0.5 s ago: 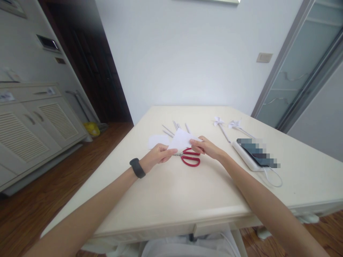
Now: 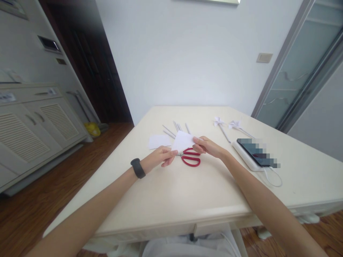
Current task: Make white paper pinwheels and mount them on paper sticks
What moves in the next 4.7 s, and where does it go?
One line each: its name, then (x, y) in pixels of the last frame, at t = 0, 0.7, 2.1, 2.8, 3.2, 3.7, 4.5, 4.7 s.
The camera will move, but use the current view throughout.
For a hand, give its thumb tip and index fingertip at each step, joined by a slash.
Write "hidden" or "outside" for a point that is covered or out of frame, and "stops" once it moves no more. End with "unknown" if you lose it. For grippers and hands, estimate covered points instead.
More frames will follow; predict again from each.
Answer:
folded white paper triangle: (183, 141) (185, 141) (186, 138) (187, 139) (186, 138) (180, 132) (184, 136) (179, 149)
left hand: (178, 152)/(169, 165) (179, 155)/(176, 166) (181, 154)/(176, 167) (181, 156)/(173, 169) (181, 154)/(173, 168) (177, 149)/(173, 163) (180, 153)/(178, 163) (175, 147)/(175, 152)
right hand: (195, 138)/(204, 151) (180, 156)/(186, 165) (182, 157)/(185, 166) (183, 155)/(188, 164) (197, 139)/(201, 149) (203, 132)/(204, 143) (184, 151)/(190, 163) (183, 164)/(190, 172)

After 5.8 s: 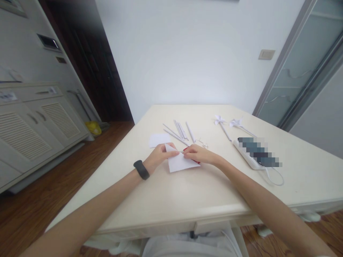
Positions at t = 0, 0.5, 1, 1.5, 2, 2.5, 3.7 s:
folded white paper triangle: (178, 163) (170, 146) (173, 152) (183, 157) (180, 161) (210, 133) (175, 154)
left hand: (180, 151)/(176, 154) (167, 139)/(165, 142) (172, 144)/(171, 145) (178, 154)/(176, 158) (177, 152)/(176, 157) (176, 149)/(174, 154) (176, 150)/(181, 146)
right hand: (187, 157)/(195, 159) (193, 147)/(195, 156) (187, 149)/(190, 152) (190, 143)/(192, 147) (187, 145)/(191, 148) (215, 123)/(220, 127) (187, 159)/(189, 153)

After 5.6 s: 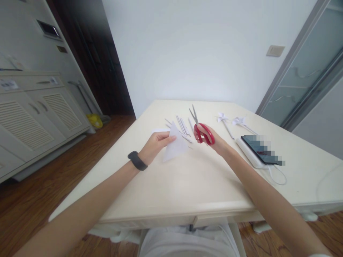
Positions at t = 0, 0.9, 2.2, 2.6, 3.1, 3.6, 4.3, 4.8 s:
folded white paper triangle: (176, 145) (171, 142) (163, 135) (166, 138) (169, 143) stops
red-handled scissors: (200, 129) (194, 136) (177, 125) (181, 129) (183, 137) (184, 143) stops
left hand: (176, 138)/(182, 138) (172, 134)/(175, 137) (165, 127)/(166, 131) (168, 132)/(169, 135) (174, 137)/(177, 137) (176, 140)/(178, 145) stops
right hand: (199, 126)/(198, 134) (191, 135)/(192, 140) (181, 136)/(180, 143) (181, 138)/(182, 146) (184, 145)/(185, 151) (185, 146)/(187, 155) stops

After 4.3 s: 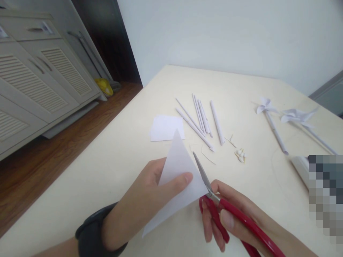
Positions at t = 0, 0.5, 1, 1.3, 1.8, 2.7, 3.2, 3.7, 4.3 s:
folded white paper triangle: (177, 182) (176, 181) (176, 184) (176, 184) (177, 183) (179, 187) (179, 190) (179, 191) (180, 195)
left hand: (191, 176)/(193, 183) (192, 173)/(195, 180) (195, 174)/(193, 187) (196, 174)/(193, 187) (190, 177)/(194, 184) (191, 179)/(197, 187) (191, 182)/(198, 186) (193, 180)/(202, 180) (196, 184)/(200, 190)
right hand: (218, 216)/(216, 214) (221, 210)/(215, 210) (212, 214)/(221, 214) (212, 213)/(222, 216) (218, 212)/(221, 215) (219, 212)/(216, 213) (218, 214)/(214, 214) (219, 211)/(217, 217) (216, 210)/(218, 213)

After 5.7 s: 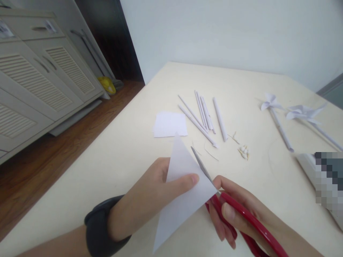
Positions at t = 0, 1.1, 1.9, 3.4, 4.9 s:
folded white paper triangle: (183, 190) (186, 192) (185, 193) (189, 197) (189, 197)
left hand: (199, 178)/(203, 184) (200, 170)/(205, 171) (200, 173)/(201, 183) (198, 168)/(203, 172) (198, 170)/(201, 176)
right hand: (218, 204)/(220, 211) (219, 206)/(221, 211) (217, 204)/(219, 209) (220, 208)/(225, 215) (221, 207)/(211, 201)

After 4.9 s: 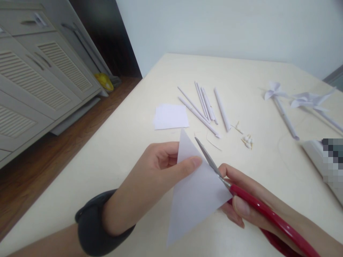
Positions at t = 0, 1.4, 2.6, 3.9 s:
folded white paper triangle: (194, 188) (197, 195) (196, 188) (200, 201)
left hand: (203, 159)/(207, 166) (205, 162)/(204, 175) (203, 159)/(204, 170) (204, 160)/(208, 170)
right hand: (231, 198)/(218, 192) (227, 197)/(221, 199) (223, 194)/(224, 198) (226, 196)/(220, 193)

